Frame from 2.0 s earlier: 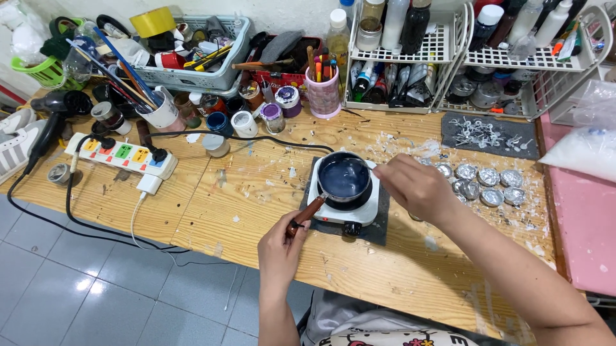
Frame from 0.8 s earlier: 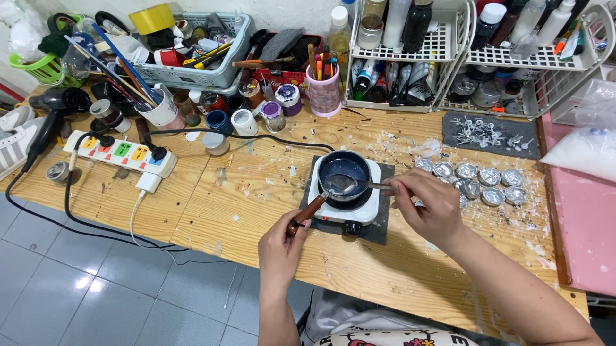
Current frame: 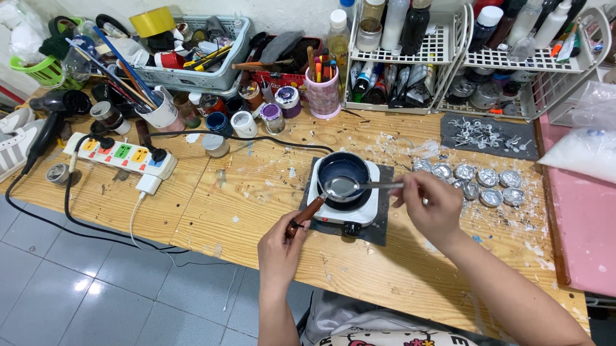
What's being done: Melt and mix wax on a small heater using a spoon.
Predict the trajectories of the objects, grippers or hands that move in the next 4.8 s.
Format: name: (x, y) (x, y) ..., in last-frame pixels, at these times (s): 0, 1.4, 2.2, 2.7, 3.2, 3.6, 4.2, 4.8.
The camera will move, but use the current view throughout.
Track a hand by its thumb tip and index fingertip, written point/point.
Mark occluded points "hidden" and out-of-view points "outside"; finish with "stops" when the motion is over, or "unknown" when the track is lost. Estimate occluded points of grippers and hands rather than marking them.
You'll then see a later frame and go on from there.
metal spoon: (368, 186) (392, 153) (365, 178) (364, 192) (365, 196) (366, 195) (404, 164) (517, 114)
right hand: (402, 182)/(398, 181) (450, 145)/(445, 143) (388, 171)/(383, 173) (383, 198)/(381, 196) (384, 206)/(382, 202) (389, 206)/(387, 202) (460, 157)/(451, 161) (532, 126)/(530, 131)

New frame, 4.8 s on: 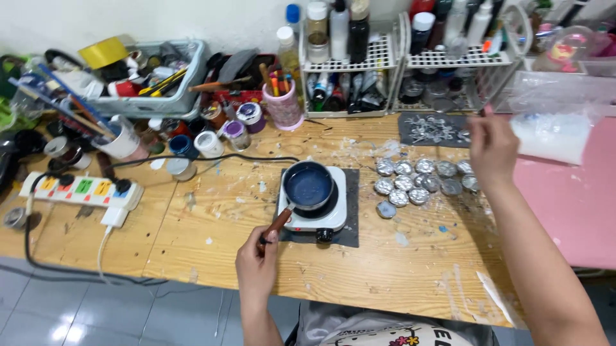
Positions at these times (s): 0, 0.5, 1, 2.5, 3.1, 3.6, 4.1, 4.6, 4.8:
metal spoon: (462, 111) (336, 176) (328, 182) (327, 170) (333, 186) stops
left hand: (275, 231)/(274, 233) (283, 232)/(280, 239) (286, 233)/(282, 235) stops
right hand: (476, 121)/(475, 125) (353, 184)/(357, 181) (340, 181)/(344, 184) (346, 173)/(348, 173) (349, 177)/(350, 182) (362, 173)/(362, 181) (355, 184)/(352, 183) (363, 177)/(361, 179) (364, 175)/(362, 178)

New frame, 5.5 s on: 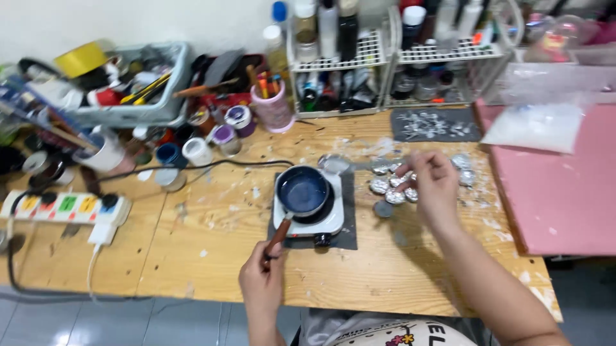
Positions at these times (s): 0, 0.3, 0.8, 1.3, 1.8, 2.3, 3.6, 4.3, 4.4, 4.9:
metal spoon: (368, 164) (485, 109) (474, 115) (322, 184) (331, 196) (325, 176) (323, 185) (328, 182) (327, 180) (318, 186)
left hand: (279, 246)/(277, 248) (275, 245)/(274, 248) (274, 247)/(273, 249) (282, 249)/(277, 248) (283, 248)/(277, 246) (285, 250)/(278, 245) (284, 245)/(276, 244) (280, 241)/(275, 241) (280, 241)/(273, 241) (302, 257)/(282, 255)
right hand: (419, 155)/(414, 162) (507, 110)/(506, 119) (511, 116)/(508, 128) (343, 197)/(345, 196) (349, 187)/(352, 193) (342, 184)/(346, 183) (343, 199)/(341, 197) (352, 175)/(352, 177) (351, 177)/(348, 175) (332, 194)/(337, 190)

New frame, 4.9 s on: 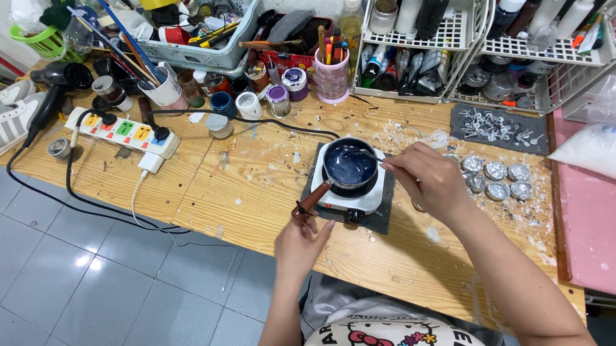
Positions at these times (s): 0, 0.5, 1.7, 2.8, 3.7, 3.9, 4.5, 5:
metal spoon: (372, 157) (373, 160) (376, 164) (382, 171) (369, 180) (374, 173) (370, 171) (366, 176)
left hand: (333, 225)/(314, 220) (360, 224)/(347, 228) (361, 225)/(346, 229) (367, 230)/(349, 228) (314, 205)/(305, 195) stops
right hand: (385, 168)/(391, 164) (389, 168)/(390, 164) (388, 170)/(394, 167) (398, 181)/(399, 176) (385, 206)/(382, 196) (395, 198)/(385, 182) (392, 195)/(380, 186) (388, 199)/(377, 191)

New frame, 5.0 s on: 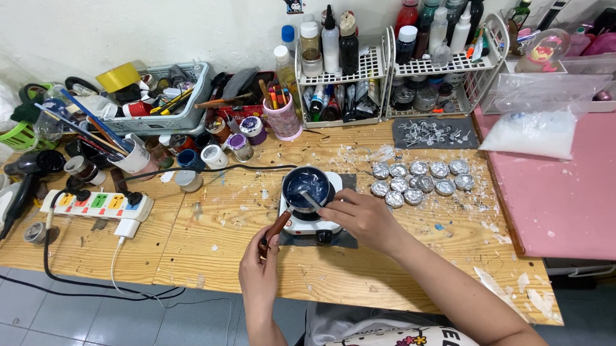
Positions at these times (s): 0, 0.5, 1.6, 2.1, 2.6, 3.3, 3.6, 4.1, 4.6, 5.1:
metal spoon: (311, 200) (319, 201) (323, 193) (318, 190) (315, 190) (320, 181) (331, 189) (324, 173) (327, 185) (315, 177)
right hand: (335, 216)/(322, 211) (337, 214)/(330, 208) (342, 208)/(334, 202) (339, 203)/(328, 199) (338, 201)/(325, 197) (335, 194)/(333, 186) (341, 182)/(336, 185) (346, 172)/(340, 168) (336, 179)/(332, 179) (330, 188)/(325, 181)

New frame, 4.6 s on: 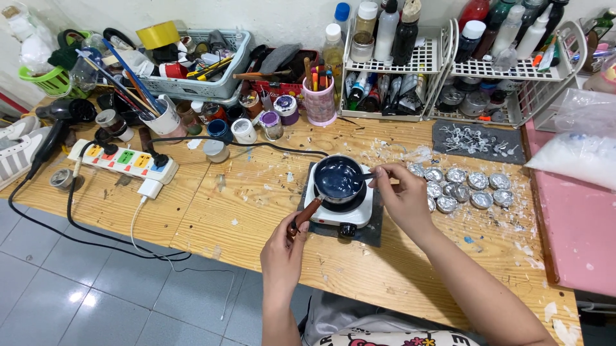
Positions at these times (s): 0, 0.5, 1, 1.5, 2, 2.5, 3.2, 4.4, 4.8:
metal spoon: (366, 176) (357, 166) (363, 178) (362, 166) (362, 181) (362, 167) (365, 178) (365, 177) (365, 160)
right hand: (377, 172)/(371, 171) (371, 180)/(368, 172) (378, 170)/(371, 171) (385, 165)/(379, 160) (373, 177)/(371, 175) (391, 154)/(383, 157) (375, 170)/(372, 168) (378, 167)/(372, 169) (395, 152)/(387, 152)

